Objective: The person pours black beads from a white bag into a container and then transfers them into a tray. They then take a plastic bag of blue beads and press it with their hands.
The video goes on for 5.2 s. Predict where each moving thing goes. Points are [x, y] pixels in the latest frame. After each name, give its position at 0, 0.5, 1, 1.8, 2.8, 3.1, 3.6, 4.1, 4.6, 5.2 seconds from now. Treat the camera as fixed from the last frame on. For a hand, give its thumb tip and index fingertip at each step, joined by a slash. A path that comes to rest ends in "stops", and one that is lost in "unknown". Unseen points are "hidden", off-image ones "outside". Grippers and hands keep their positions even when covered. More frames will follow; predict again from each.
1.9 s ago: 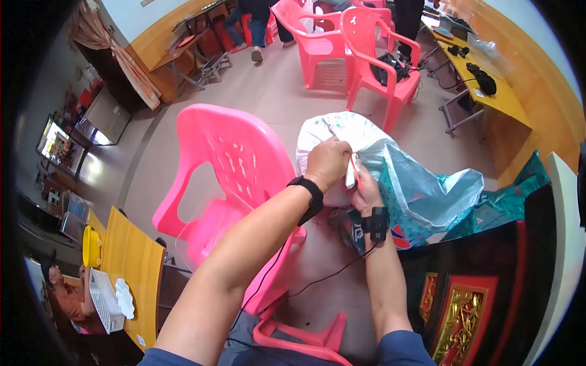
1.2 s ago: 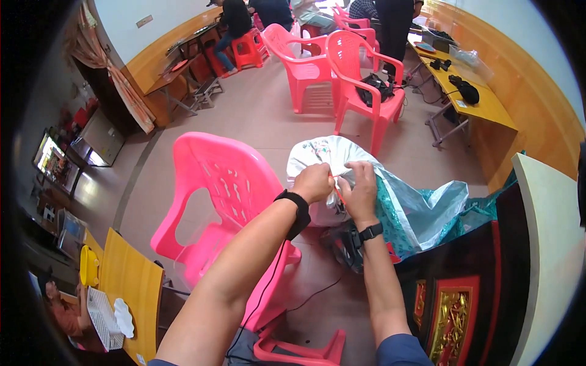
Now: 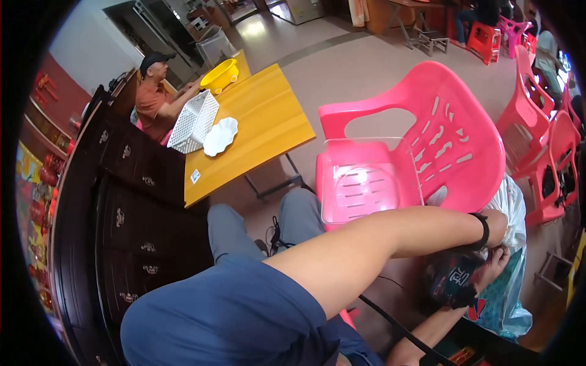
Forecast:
clear plastic tub: [368, 181] [368, 181] [368, 181] [368, 181] [368, 181] [368, 181] [367, 181] [364, 172] [351, 172] [337, 171]
white woven sack: [508, 206] [494, 225] stops
red tie string: hidden hidden [451, 271] [361, 189] [314, 202] [319, 205] [323, 164] [314, 155] [291, 167] [279, 183]
small black bead: hidden hidden hidden [374, 231] hidden hidden [384, 233] hidden hidden [377, 192]
left hand: [491, 243]/[492, 234] [481, 248]/[485, 240] [439, 272]/[458, 265] [352, 191]/[351, 201] [314, 173]/[317, 181] [336, 188]/[332, 190] [332, 175]/[336, 177] [323, 165]/[319, 167] [293, 177]/[302, 182] [277, 187]/[291, 192]
right hand: [502, 250]/[502, 243] [496, 271]/[495, 267] [491, 276]/[480, 278] [439, 237]/[430, 231] [381, 246]/[384, 240] [386, 243]/[390, 239] [376, 231]/[379, 226] [386, 207]/[389, 199] [367, 221]/[372, 214] [373, 210]/[376, 207]

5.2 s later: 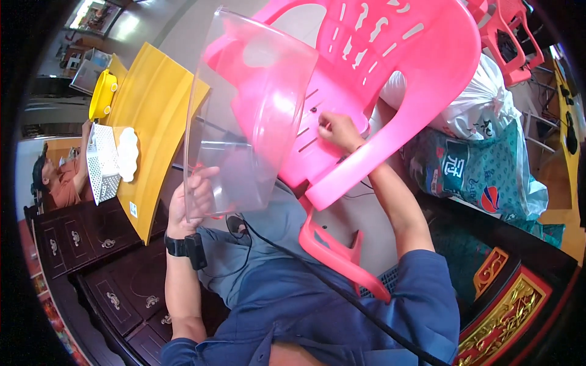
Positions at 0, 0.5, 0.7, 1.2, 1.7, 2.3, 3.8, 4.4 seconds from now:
pink plastic armchair: [348, 91] [348, 91] [348, 91] [348, 91] [348, 91] [348, 91] [280, 4] outside
clear plastic tub: [247, 119] [256, 123] [270, 120] [277, 124] [260, 130] [243, 123] [211, 131] [221, 112]
red tie string: [197, 170] [194, 167] [206, 163] [194, 167] [178, 164] [160, 164] [135, 177] [140, 160]
left hand: [198, 177]/[216, 171] [201, 180]/[217, 171] [212, 175]/[224, 167] [211, 180]/[220, 172] [196, 184]/[202, 166] [182, 176]/[187, 170] [145, 189]/[152, 170] [152, 168]/[162, 153]
right hand: [319, 131]/[321, 126] [313, 112]/[314, 109] [328, 113]/[327, 111] [421, 120]/[422, 120] [369, 128]/[355, 95] [503, 94]/[527, 75] [319, 12]/[331, 17] [323, 101]/[322, 103]

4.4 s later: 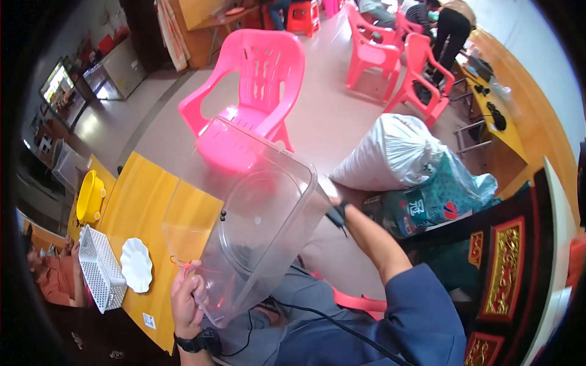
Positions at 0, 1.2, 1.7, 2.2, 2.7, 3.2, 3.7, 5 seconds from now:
clear plastic tub: [245, 220] [319, 184] [316, 195] [303, 200] [316, 200] stops
red tie string: [181, 264] [281, 192] [285, 206] [307, 212] [342, 222] [358, 192] hidden [562, 277]
left hand: [197, 271]/[203, 257] [297, 197]/[296, 200] [299, 209]/[295, 205] [285, 221]/[282, 219] [321, 185]/[332, 184] [315, 223]/[330, 224] [362, 276]/[373, 273] [278, 292]/[286, 292]
right hand: [308, 199]/[305, 201] [342, 292]/[337, 285] [347, 295]/[339, 288] [345, 296]/[336, 290] [351, 246]/[347, 233] [373, 233]/[366, 242] unknown

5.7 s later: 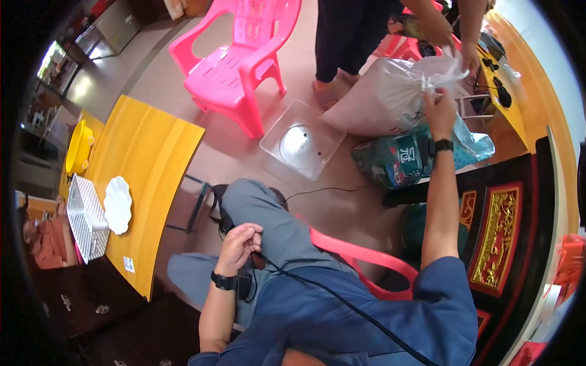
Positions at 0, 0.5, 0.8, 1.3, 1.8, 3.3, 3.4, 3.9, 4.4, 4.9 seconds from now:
white woven sack: [389, 96] [396, 107] stops
black waist bag: [220, 203] [220, 203] [220, 203] [220, 203] [220, 203] [230, 214] [227, 214] [243, 216] [253, 178] [558, 112]
left hand: [250, 227]/[259, 229] [253, 237]/[262, 239] [243, 237]/[251, 239] [220, 245]/[230, 246] [177, 219]/[187, 216] [240, 218]/[231, 225] [235, 220]/[228, 227] [239, 220]/[236, 229] [229, 195]/[214, 213] unknown
right hand: [421, 93]/[429, 94] [328, 170]/[333, 173] [322, 172]/[334, 169] [296, 223]/[315, 238] [302, 165]/[306, 167] [216, 185]/[217, 194] [215, 184]/[216, 193] [226, 163]/[226, 182] outside unknown

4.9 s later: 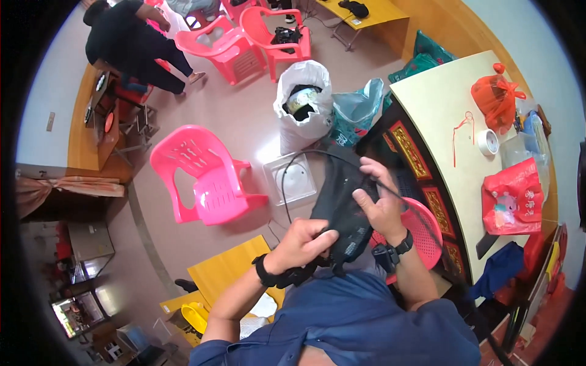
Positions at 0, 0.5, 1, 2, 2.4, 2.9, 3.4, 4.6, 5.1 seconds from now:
white woven sack: [303, 105] [303, 105] [303, 105] [303, 105] [303, 105] [303, 105] [302, 127] [309, 128] [308, 128]
black waist bag: [346, 209] [366, 201] [435, 123] [449, 105] stops
round tin can: [303, 101] [303, 101] [303, 101] [303, 101] [303, 101] [304, 107] [306, 118] [308, 108] [303, 117]
left hand: [334, 231]/[327, 247] [362, 223]/[339, 225] [442, 127]/[427, 131] [444, 127]/[441, 122] [297, 97]/[304, 104] [289, 103]/[295, 109] [293, 107]/[296, 113] [310, 116]/[301, 101] [297, 122]/[291, 110]
right hand: [357, 191]/[364, 171] [385, 206]/[371, 195] [458, 149]/[447, 134] [472, 125]/[471, 123] [426, 142]/[425, 137] [330, 116]/[328, 116] [313, 124]/[325, 118] [329, 125]/[327, 123] [333, 127]/[332, 127]

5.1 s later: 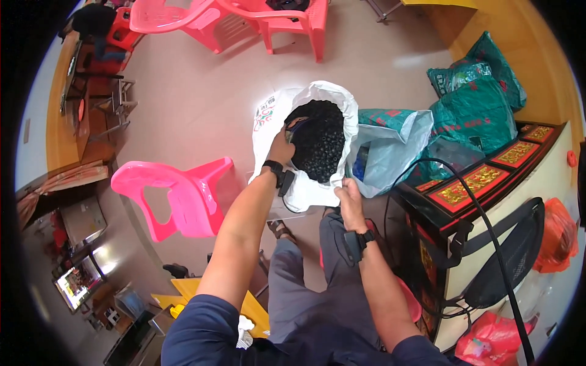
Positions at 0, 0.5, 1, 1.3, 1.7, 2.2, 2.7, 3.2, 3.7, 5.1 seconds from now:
white woven sack: [307, 145] [301, 148] [298, 148] [302, 146] [305, 118] [310, 141] [319, 142] [321, 147] [314, 146] [302, 142]
round tin can: [300, 133] [311, 147] [310, 147] [311, 151] [280, 195] [247, 243] [272, 213] [274, 207] [276, 207] [300, 146]
left hand: [290, 143]/[283, 121] [288, 150]/[292, 127] [282, 151]/[283, 144] [282, 158]/[290, 132] [253, 203]/[258, 162] [238, 257]/[231, 233] [269, 212]/[263, 219] [268, 199]/[266, 210] [265, 197]/[268, 207] [307, 158]/[278, 134]
right hand: [337, 187]/[337, 183] [335, 188]/[335, 183] [342, 190]/[340, 185] [348, 189]/[346, 183] [357, 186]/[354, 181] [361, 183]/[360, 173] [370, 187]/[372, 171] [375, 193]/[375, 177] [369, 190]/[371, 176] [354, 179]/[358, 184]

